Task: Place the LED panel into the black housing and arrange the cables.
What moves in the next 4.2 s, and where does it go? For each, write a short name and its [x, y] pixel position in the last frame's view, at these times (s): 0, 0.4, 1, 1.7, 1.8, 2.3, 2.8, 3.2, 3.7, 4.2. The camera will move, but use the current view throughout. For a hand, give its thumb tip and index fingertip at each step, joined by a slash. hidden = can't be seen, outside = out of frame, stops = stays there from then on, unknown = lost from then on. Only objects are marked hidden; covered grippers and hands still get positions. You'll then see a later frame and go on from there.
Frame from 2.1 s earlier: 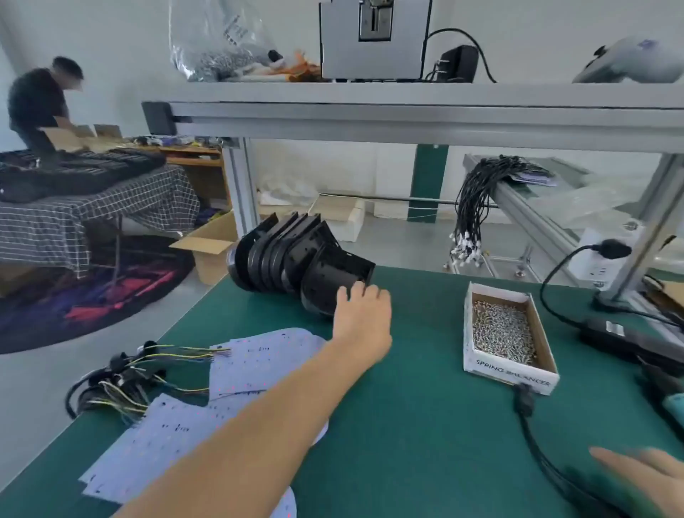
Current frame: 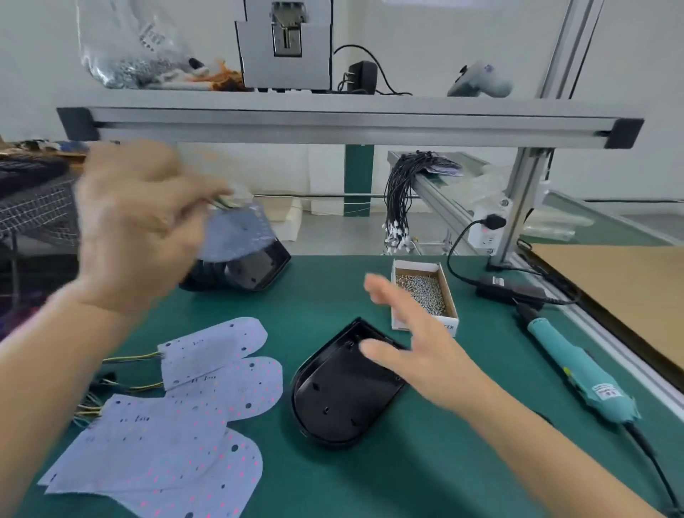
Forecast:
black plastic housing: [344, 385] [344, 385] [344, 385] [344, 385] [344, 385] [344, 385] [356, 384] [327, 288] [335, 295] [335, 298]
white LED panel: hidden [383, 320] [493, 386] [511, 381] [469, 389] stops
black cable with white connector: hidden [186, 280] [367, 137] [345, 328] [401, 365] [386, 367] [438, 406] [442, 398] [428, 420] [441, 394]
right hand: [362, 346]/[359, 279] [374, 270]/[353, 265] [424, 337]/[443, 336] [498, 349]/[478, 353] [380, 234]/[363, 234] [372, 227]/[368, 231] [412, 253]/[404, 233] [387, 290]/[378, 310] [361, 282]/[363, 304] [362, 289]/[352, 292]

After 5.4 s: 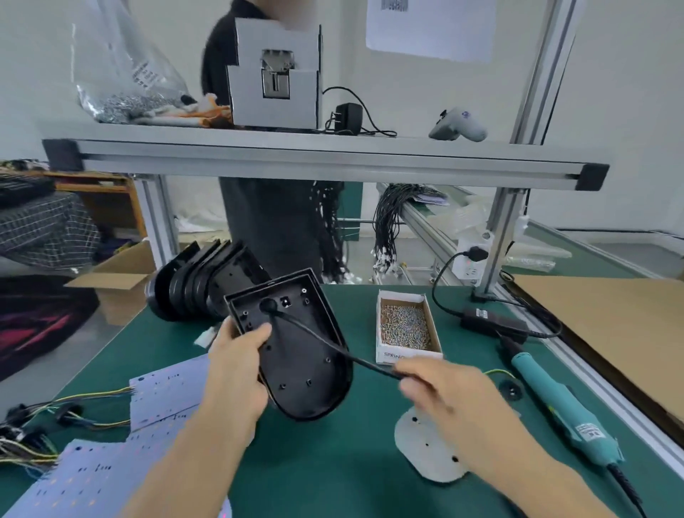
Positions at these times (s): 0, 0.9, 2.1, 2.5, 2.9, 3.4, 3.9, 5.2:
black plastic housing: [296, 344] [338, 358] [373, 309] [366, 322] [368, 312] [387, 316] [379, 344] [350, 386]
white LED panel: [436, 440] [453, 437] [379, 407] [379, 406] [371, 406] [381, 409] [375, 408] [395, 425]
black cable with white connector: [342, 350] [374, 302] [219, 362] [218, 368] [218, 364] [228, 367] [208, 364] [219, 359]
left hand: [271, 324]/[266, 307] [318, 337]/[312, 307] [365, 344]/[374, 279] [354, 351]/[365, 298] [365, 353]/[374, 284] [377, 340]/[385, 297] [358, 322]/[358, 301] [323, 320]/[341, 332]
right hand: [395, 379]/[395, 379] [471, 352]/[454, 329] [363, 285]/[372, 297] [368, 302]/[358, 287] [367, 288]/[387, 309] [378, 296]/[382, 313] [363, 309]/[349, 337] [413, 407]/[419, 416]

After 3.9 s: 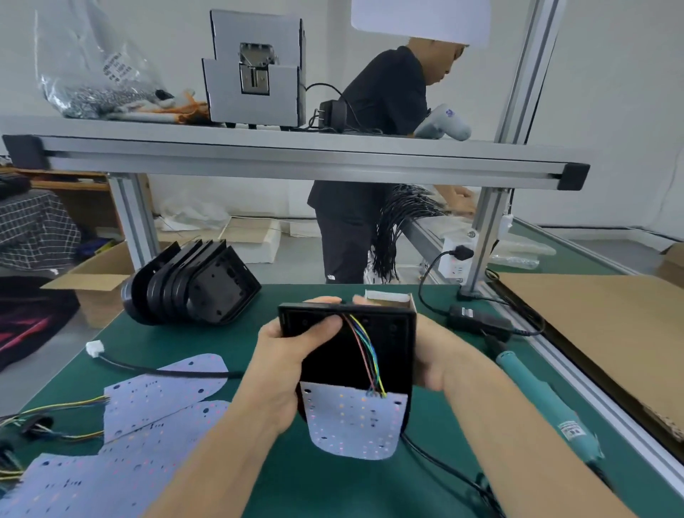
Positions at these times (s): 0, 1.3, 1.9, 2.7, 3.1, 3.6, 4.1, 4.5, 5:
black plastic housing: [351, 358] [324, 387] [335, 416] [337, 386] [336, 394] [340, 390] [340, 405] [347, 435] [349, 449]
white LED panel: [353, 420] [375, 430] [342, 365] [337, 382] [337, 394] [342, 389] [341, 403] [350, 438] [351, 445]
black cable with white connector: [182, 374] [195, 366] [182, 361] [176, 363] [174, 362] [172, 355] [175, 353] [205, 359] [269, 345]
left hand: [339, 326]/[340, 304] [305, 324]/[324, 335] [290, 319]/[326, 344] [285, 311]/[322, 333] [293, 308]/[333, 347] [315, 342]/[326, 336] [321, 333]/[327, 340] [325, 369]/[342, 352] [330, 384]/[349, 371]
right hand: [345, 312]/[332, 341] [396, 412]/[402, 421] [381, 373]/[388, 387] [380, 377]/[381, 381] [369, 397]/[398, 416] [365, 346]/[370, 309] [367, 350]/[388, 315] [364, 360]/[335, 346] [358, 311]/[378, 338]

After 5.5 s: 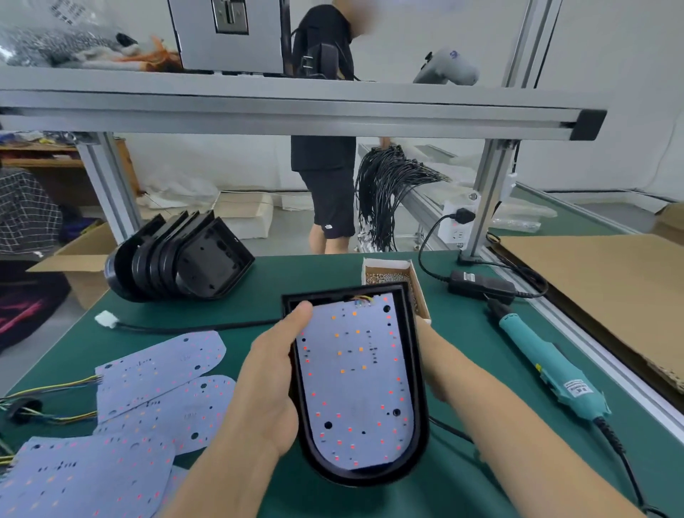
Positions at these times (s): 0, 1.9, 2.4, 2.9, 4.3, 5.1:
black plastic housing: [356, 382] [342, 448] [332, 448] [344, 437] [348, 404] [348, 405]
white LED panel: [355, 380] hidden hidden hidden [357, 419] hidden
black cable with white connector: [208, 327] [240, 332] [274, 289] [292, 306] [283, 312] [298, 310]
left hand: [316, 303]/[342, 310] [345, 456]/[326, 454] [335, 414]/[356, 360] [364, 413]/[348, 398] [335, 362]/[334, 341] [330, 379]/[340, 346]
right hand: [368, 323]/[372, 323] [345, 345]/[331, 410] [339, 307]/[328, 318] [349, 285]/[348, 327] [346, 287]/[343, 316] [369, 273]/[348, 300]

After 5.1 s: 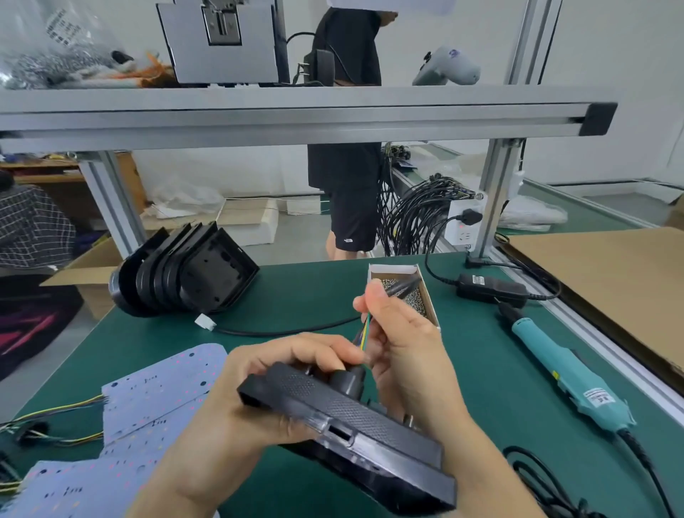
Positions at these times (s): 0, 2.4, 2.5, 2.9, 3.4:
black plastic housing: [353, 436] hidden hidden hidden [302, 454]
black cable with white connector: [299, 330] [325, 348] [324, 348] [317, 348] [308, 351]
right hand: [372, 289]/[351, 317] [360, 323]/[364, 361] unknown

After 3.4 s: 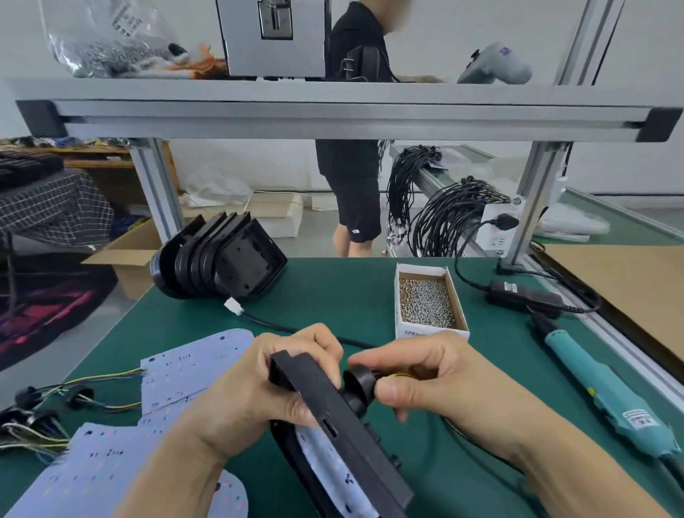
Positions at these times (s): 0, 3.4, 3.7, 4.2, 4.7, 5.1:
black plastic housing: [340, 440] hidden [329, 397] [364, 402] [378, 403] [377, 401]
white LED panel: [331, 470] hidden [309, 386] [361, 435] [370, 428] [375, 421]
black cable with white connector: [347, 342] [400, 356] [417, 378] [449, 412] [287, 326] [301, 327]
right hand: [367, 391]/[347, 357] [326, 287]/[324, 298] [340, 329]/[325, 322] [377, 383]/[360, 339] [374, 417]/[354, 359] [395, 410]/[375, 359]

